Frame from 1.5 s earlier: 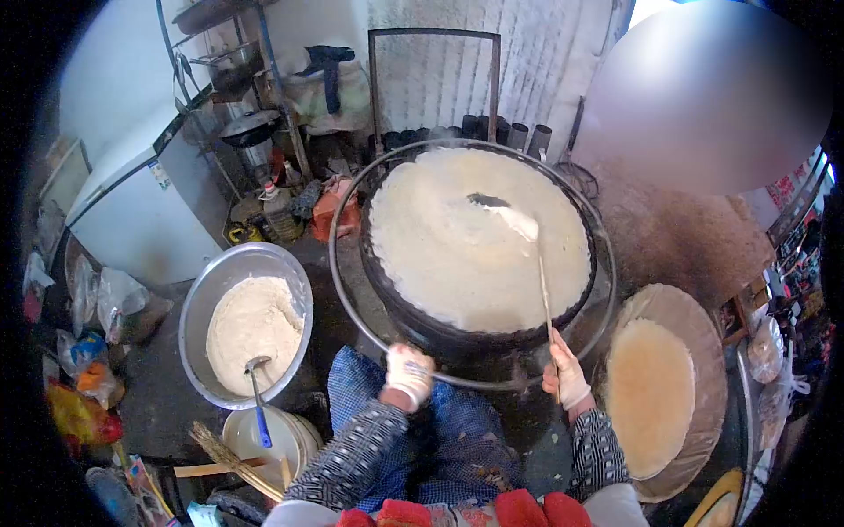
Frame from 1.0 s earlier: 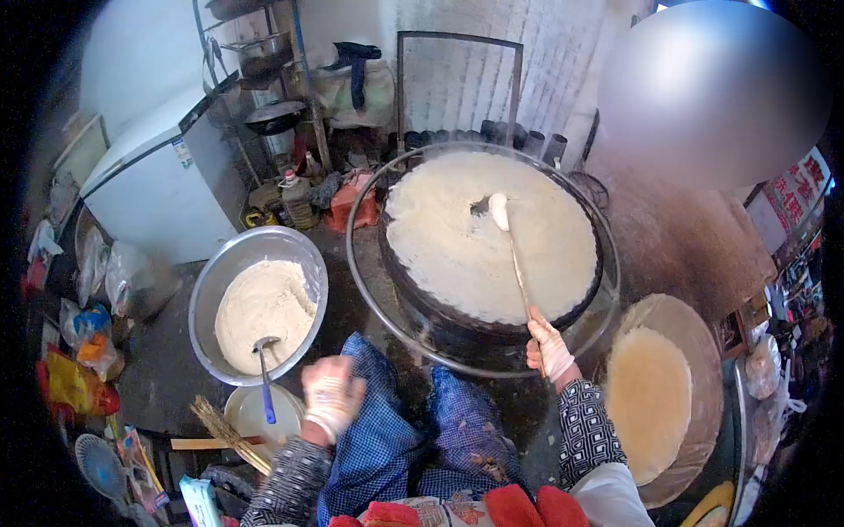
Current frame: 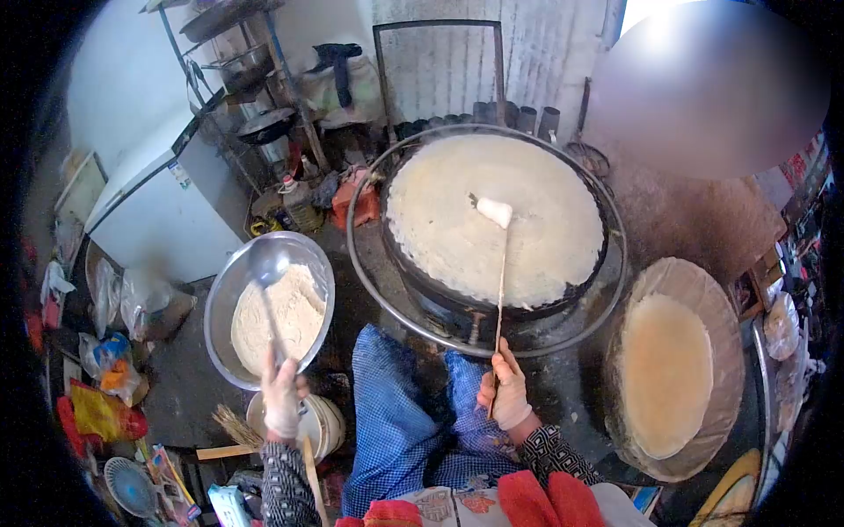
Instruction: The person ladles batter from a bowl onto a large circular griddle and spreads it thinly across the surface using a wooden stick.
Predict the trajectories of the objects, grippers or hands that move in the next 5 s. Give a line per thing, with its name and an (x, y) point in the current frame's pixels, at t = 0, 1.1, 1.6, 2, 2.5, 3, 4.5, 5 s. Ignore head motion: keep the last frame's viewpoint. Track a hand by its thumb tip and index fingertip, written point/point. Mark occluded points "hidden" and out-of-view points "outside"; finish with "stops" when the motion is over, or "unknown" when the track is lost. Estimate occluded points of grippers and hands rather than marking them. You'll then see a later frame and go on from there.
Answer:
short thin wooden spreading stick: (501, 300) (489, 261) (471, 253) (530, 261) (574, 251) (444, 296) (497, 279) (497, 276)
metal ladle with blue handle: (270, 314) (347, 283) (290, 360) stops
left hand: (290, 363)/(270, 343) (353, 324)/(354, 320) (294, 389)/(288, 383) (338, 319)/(335, 281) (431, 345)/(426, 341) (487, 416)/(478, 411) (508, 373)/(498, 349) (461, 356)/(454, 346)
right hand: (498, 357)/(499, 339) (516, 331)/(514, 314) (499, 335)/(497, 316) (542, 339)/(540, 318) (559, 342)/(566, 323) (478, 370)/(476, 351) (521, 363)/(521, 344) (549, 347)/(538, 317)

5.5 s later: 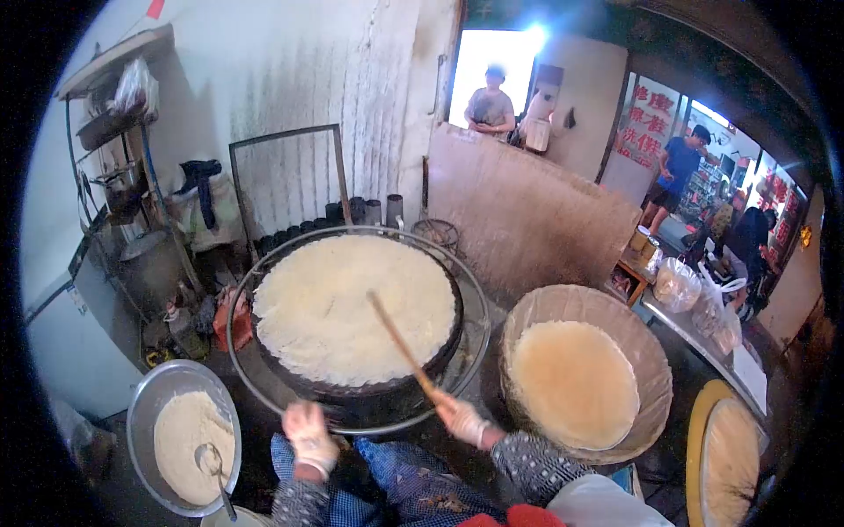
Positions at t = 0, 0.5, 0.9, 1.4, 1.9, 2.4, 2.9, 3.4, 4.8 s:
short thin wooden spreading stick: (404, 348) (375, 372) (428, 281) (426, 348) outside outside hidden hidden hidden
long flat wooden scraper: outside outside outside outside outside outside outside outside (453, 370)
left hand: (328, 433)/(316, 407) (346, 437)/(339, 430) (264, 394)/(265, 384) (302, 411)/(296, 414) outside outside outside outside (492, 405)/(489, 352)
right hand: (439, 409)/(433, 393) (442, 410)/(430, 397) (468, 318)/(461, 306) (468, 410)/(463, 383) outside outside outside outside (520, 471)/(521, 440)

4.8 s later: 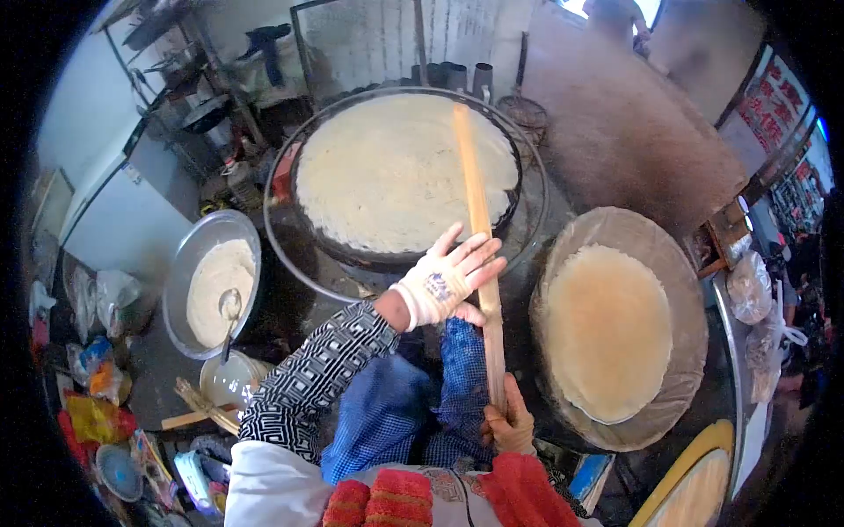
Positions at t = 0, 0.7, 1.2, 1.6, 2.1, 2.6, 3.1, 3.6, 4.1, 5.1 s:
long flat wooden scraper: (485, 263) (501, 267) (427, 246) (348, 288) (461, 271) (372, 285) (436, 248) (506, 255) (418, 235) (439, 246)
left hand: (480, 326)/(501, 260) (503, 304)/(519, 255) (427, 248)/(414, 209) (345, 298)/(320, 245) (455, 269)/(456, 224) (364, 295)/(342, 235) (429, 247)/(430, 211) (500, 261)/(509, 211) (415, 232)/(404, 196) (439, 307)/(434, 259)
right hand: (487, 413)/(507, 378) (519, 407)/(535, 381) (463, 336)/(462, 323) (406, 382)/(412, 351) (469, 372)/(481, 352) (427, 380)/(432, 350) (443, 348)/(449, 331) (493, 376)/(516, 355) (457, 324)/(455, 309) (480, 375)/(489, 349)

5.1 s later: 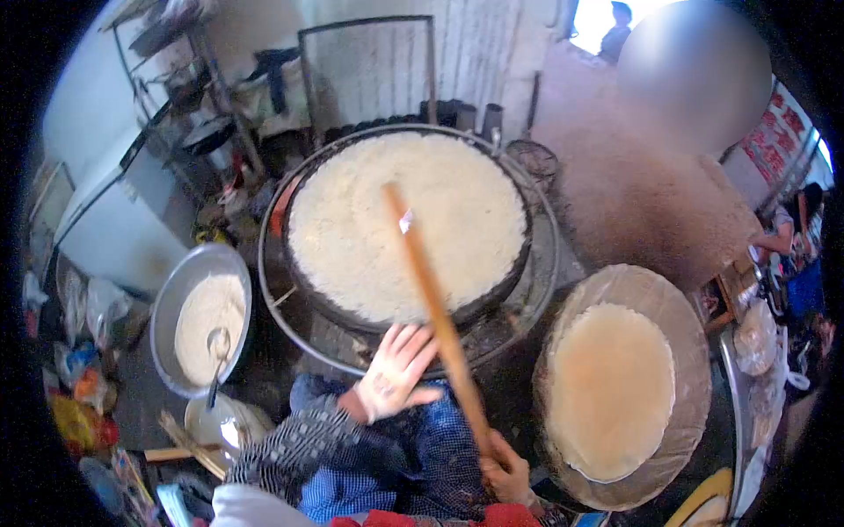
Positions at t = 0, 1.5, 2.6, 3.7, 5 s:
long flat wooden scraper: (442, 323) (439, 302) (473, 281) (446, 315) (369, 350)
left hand: (440, 395)/(437, 344) (434, 287)/(427, 248) (386, 385)/(371, 372) (443, 306)/(432, 264) (315, 344)/(300, 313)
right hand: (479, 459)/(491, 431) (463, 393)/(463, 379) (485, 386)/(497, 363) (480, 399)/(476, 381) (441, 444)/(446, 415)

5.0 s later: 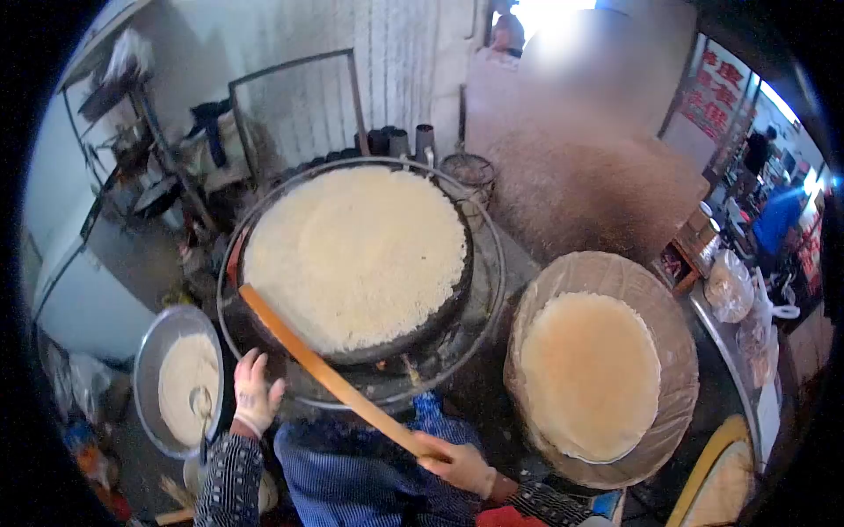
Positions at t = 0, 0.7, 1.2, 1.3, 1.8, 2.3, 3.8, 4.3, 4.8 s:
long flat wooden scraper: (332, 382) (330, 385) (395, 316) (363, 315) (327, 371) (311, 378) (270, 494) hidden hidden
left hand: (282, 385)/(263, 357) (390, 468)/(387, 440) (392, 304)/(376, 276) (353, 302)/(339, 270) (316, 373)/(291, 320) (299, 373)/(274, 321) (422, 476)/(410, 458) (374, 475)/(359, 455) (332, 467)/(312, 453)
right hand: (420, 459)/(419, 431) (427, 467)/(425, 443) (437, 410)/(435, 397) (410, 393)/(406, 382) (414, 477)/(416, 453) (387, 471)/(390, 444) (390, 519)/(374, 501) outside (549, 524)/(579, 509)

